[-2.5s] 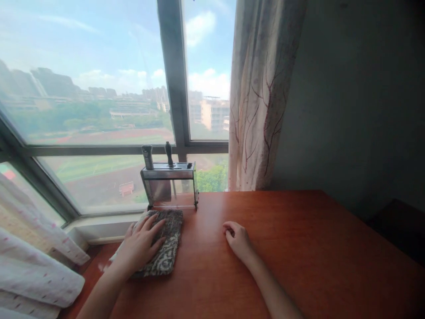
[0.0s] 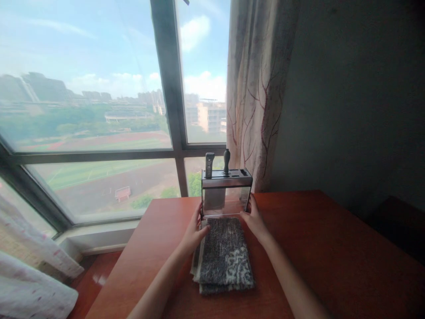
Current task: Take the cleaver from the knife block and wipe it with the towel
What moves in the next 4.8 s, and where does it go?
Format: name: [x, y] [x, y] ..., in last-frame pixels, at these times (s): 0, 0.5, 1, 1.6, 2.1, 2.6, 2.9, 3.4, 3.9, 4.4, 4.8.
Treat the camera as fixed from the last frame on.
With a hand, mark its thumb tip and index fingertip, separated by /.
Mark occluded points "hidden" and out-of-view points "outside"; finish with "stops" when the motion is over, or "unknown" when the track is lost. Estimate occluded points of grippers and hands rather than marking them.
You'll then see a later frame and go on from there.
gray patterned towel: [224, 254] [224, 254] [224, 254] [229, 260] [229, 257] [229, 251] [229, 253] [223, 248] [222, 248] [211, 238] [209, 237]
metal knife block: [226, 193] [219, 192] stops
left hand: [210, 224]/[203, 202] [209, 217]/[197, 198] [205, 220]/[197, 203] [214, 246]/[210, 228] [215, 248]/[212, 228] [213, 243]/[219, 235] [218, 251]/[221, 237] [217, 243]/[214, 231] [214, 244]/[215, 232] [205, 235]/[207, 230] [202, 233]/[205, 228]
right hand: [241, 212]/[249, 193] [234, 211]/[241, 190] unknown

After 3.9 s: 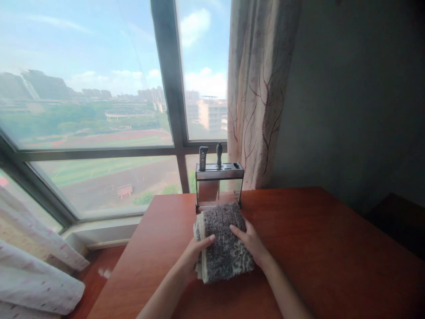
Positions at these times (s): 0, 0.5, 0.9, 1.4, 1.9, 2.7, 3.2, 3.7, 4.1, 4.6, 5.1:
gray patterned towel: [224, 242] [213, 232] [211, 232] [210, 232] [211, 233] [215, 245] [217, 247] [220, 244] [221, 240] [222, 243] [226, 267]
black-handled cleaver: [207, 183] [207, 183] [207, 182] [209, 160] [215, 141] [229, 241] [226, 241] [225, 238] [224, 234] [225, 235] [235, 263]
left hand: [215, 238]/[216, 227] [206, 229]/[209, 225] [204, 228]/[207, 223] [204, 228]/[207, 223] [204, 228]/[206, 224] [217, 242]/[218, 227] [216, 238]/[218, 229] [217, 237]/[218, 228] [217, 234]/[216, 227] [219, 234]/[216, 226] [231, 253]/[231, 237]
right hand: [233, 225]/[231, 217] [208, 172]/[213, 161] [200, 158]/[203, 152] [201, 136]/[204, 130] [206, 103]/[210, 95] [220, 190]/[223, 183] [235, 187]/[233, 189] [242, 216]/[231, 217] [239, 224]/[227, 222] [240, 223]/[228, 222] [256, 204]/[242, 210]

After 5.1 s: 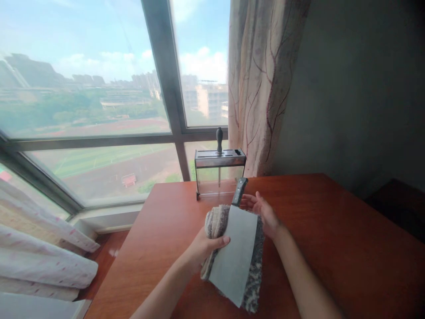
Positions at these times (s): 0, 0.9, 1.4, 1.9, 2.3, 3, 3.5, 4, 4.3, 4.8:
gray patterned towel: [226, 253] [221, 238] [220, 250] [218, 264] [222, 268] [221, 257] [202, 223] [203, 222] [213, 229] [198, 221]
black-handled cleaver: [235, 246] [236, 245] [227, 246] [241, 258] [246, 247] [238, 250] [206, 206] [203, 202] [203, 202] [200, 200]
left hand: [231, 240]/[231, 224] [208, 229]/[221, 232] unknown
right hand: [256, 191]/[242, 197] [250, 188]/[247, 191] [244, 189]/[241, 194] [231, 196]/[231, 203] [242, 187]/[240, 195] [238, 193]/[231, 197] [247, 212]/[239, 226] [231, 221]/[232, 232] [226, 228]/[223, 232] [227, 227]/[230, 240]

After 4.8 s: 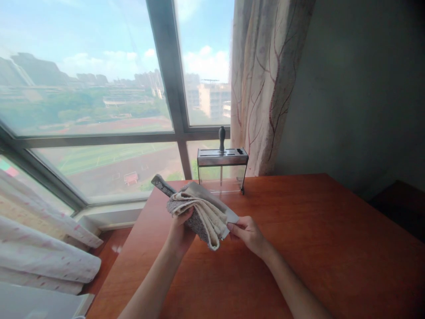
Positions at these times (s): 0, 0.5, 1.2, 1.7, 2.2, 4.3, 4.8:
gray patterned towel: [201, 218] [197, 214] [192, 211] [198, 214] [198, 214] [198, 228] [195, 227]
left hand: [194, 208]/[193, 201] [192, 205]/[192, 200] [184, 203]/[185, 195] [191, 205]/[192, 197] [193, 205]/[193, 201] [192, 205]/[202, 206] [187, 204]/[197, 207]
right hand: [229, 225]/[232, 238] [229, 223]/[230, 236] [220, 230]/[220, 234] [218, 229]/[219, 237] [222, 235]/[224, 239] [224, 229]/[229, 246] [223, 230]/[225, 246]

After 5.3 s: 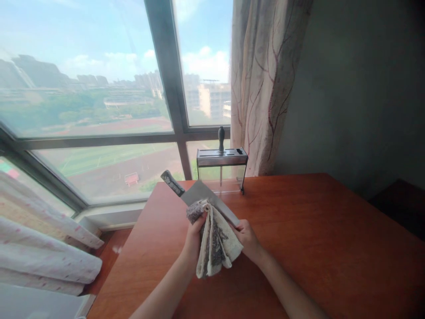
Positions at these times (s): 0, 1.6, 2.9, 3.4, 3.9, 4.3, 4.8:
gray patterned towel: [214, 237] [198, 226] [220, 259] [220, 262] [212, 251] [216, 260] [212, 260]
black-handled cleaver: [204, 198] [200, 200] [232, 210] [238, 206] [227, 232] [235, 201] [230, 217]
left hand: [207, 213]/[215, 213] [192, 205]/[202, 210] [231, 236]/[232, 222] [233, 244]/[237, 228] [219, 225]/[221, 214] [231, 242]/[232, 229] [226, 239]/[228, 223]
right hand: [224, 226]/[227, 240] [217, 232]/[221, 249] [216, 159]/[218, 163] [225, 149]/[227, 155] [204, 178]/[202, 172] [226, 143]/[228, 149] [212, 166]/[218, 170]

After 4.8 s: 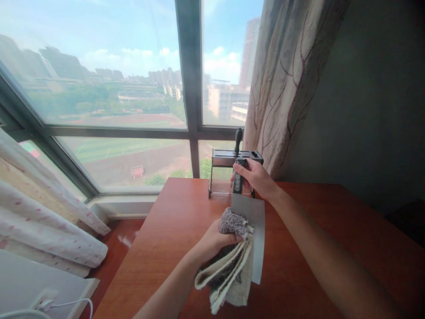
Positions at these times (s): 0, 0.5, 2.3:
gray patterned towel: [228, 259] [231, 260] [204, 217]
black-handled cleaver: [249, 218] [250, 218] [254, 194]
left hand: [244, 240]/[244, 224] [245, 239]/[244, 224] [185, 196]/[203, 195]
right hand: [234, 166]/[237, 170] [237, 165]/[238, 169] [295, 218]/[288, 221]

